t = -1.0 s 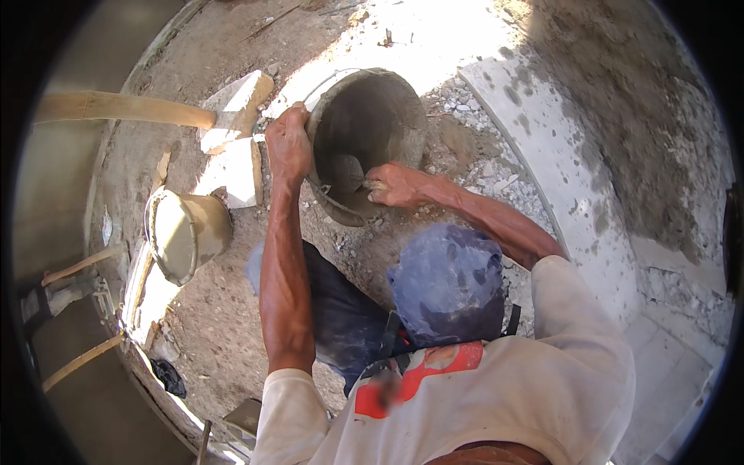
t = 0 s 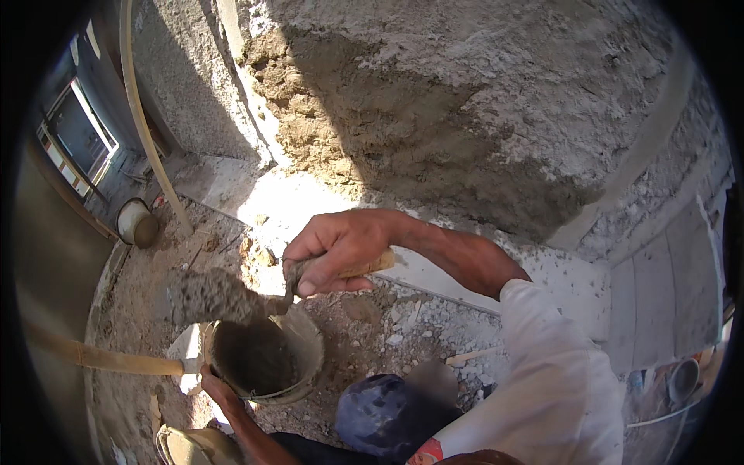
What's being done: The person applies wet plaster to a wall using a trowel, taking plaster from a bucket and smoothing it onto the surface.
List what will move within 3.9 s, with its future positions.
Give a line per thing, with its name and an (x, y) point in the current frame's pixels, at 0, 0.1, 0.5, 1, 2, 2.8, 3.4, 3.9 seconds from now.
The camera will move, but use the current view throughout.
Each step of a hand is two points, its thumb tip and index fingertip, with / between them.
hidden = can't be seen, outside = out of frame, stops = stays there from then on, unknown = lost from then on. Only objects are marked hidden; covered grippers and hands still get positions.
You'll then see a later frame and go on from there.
metal trowel with wooden handle: (238, 301) (298, 150) (475, 275) (342, 328) (511, 356) (493, 324) outside outside
dark plaster bucket, nearly empty: (265, 352) (265, 350) (277, 342) (278, 385) outside stops
left hand: (201, 365)/(214, 363) (207, 362)/(221, 365) (206, 343)/(222, 349) (200, 392)/(215, 395) outside (131, 440)/(150, 435) (142, 247)/(153, 257) (212, 180)/(214, 188)
right hand: (307, 280)/(314, 287) (362, 159)/(370, 172) (483, 293)/(487, 296) (365, 354)/(365, 347) (571, 379)/(564, 366) (541, 441)/(517, 405) outside (133, 430)/(153, 446)

